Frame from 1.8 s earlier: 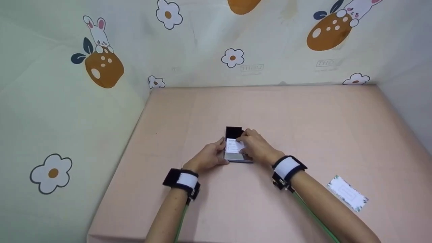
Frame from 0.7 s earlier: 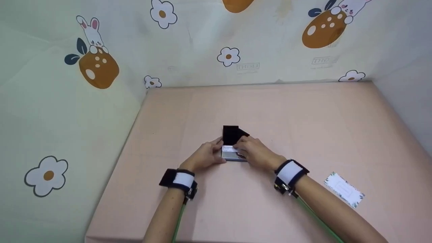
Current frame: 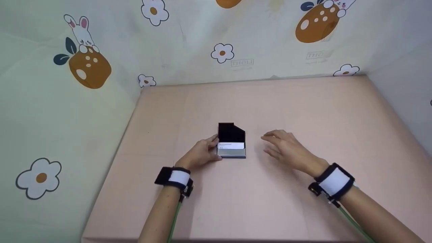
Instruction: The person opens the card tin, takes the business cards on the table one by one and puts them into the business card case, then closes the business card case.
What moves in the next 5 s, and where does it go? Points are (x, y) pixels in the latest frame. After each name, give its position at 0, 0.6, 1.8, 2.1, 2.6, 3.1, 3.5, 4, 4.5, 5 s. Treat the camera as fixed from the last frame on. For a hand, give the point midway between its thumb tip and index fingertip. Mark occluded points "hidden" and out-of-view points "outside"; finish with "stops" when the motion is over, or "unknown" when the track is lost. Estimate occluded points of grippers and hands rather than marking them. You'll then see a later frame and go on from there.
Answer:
business card with leafy border: (338, 184) (338, 184) (337, 182) (334, 182) (329, 183) (327, 183) (326, 181) (318, 172) (307, 161) (294, 156)
right hand: (261, 147) (309, 165) (337, 187) (334, 186) (330, 188) (331, 189) (329, 186) (322, 175) (309, 165) (297, 160)

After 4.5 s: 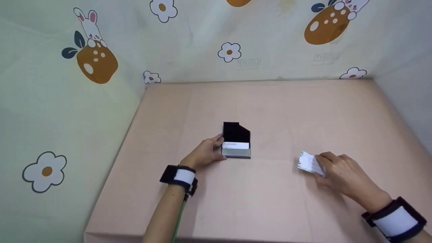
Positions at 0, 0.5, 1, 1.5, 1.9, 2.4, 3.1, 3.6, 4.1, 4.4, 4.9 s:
business card with leafy border: (313, 164) (300, 158) (288, 154) (276, 150) (266, 146) (255, 144) (242, 141) (237, 138) (232, 139) (232, 141) (231, 143)
right hand: (314, 167) (302, 162) (291, 158) (279, 154) (269, 150) (258, 147) (245, 145) (240, 143) (237, 144) (236, 144) (233, 147)

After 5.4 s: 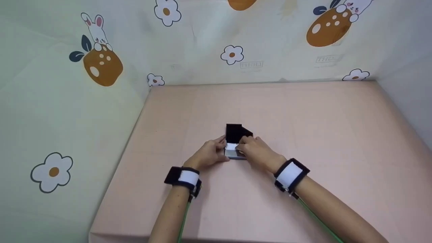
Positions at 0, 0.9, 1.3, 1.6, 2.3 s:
left hand: (226, 154) (226, 153) (225, 148) (225, 142) (222, 145)
right hand: (239, 154) (239, 144) (248, 134) (246, 136) (247, 144)

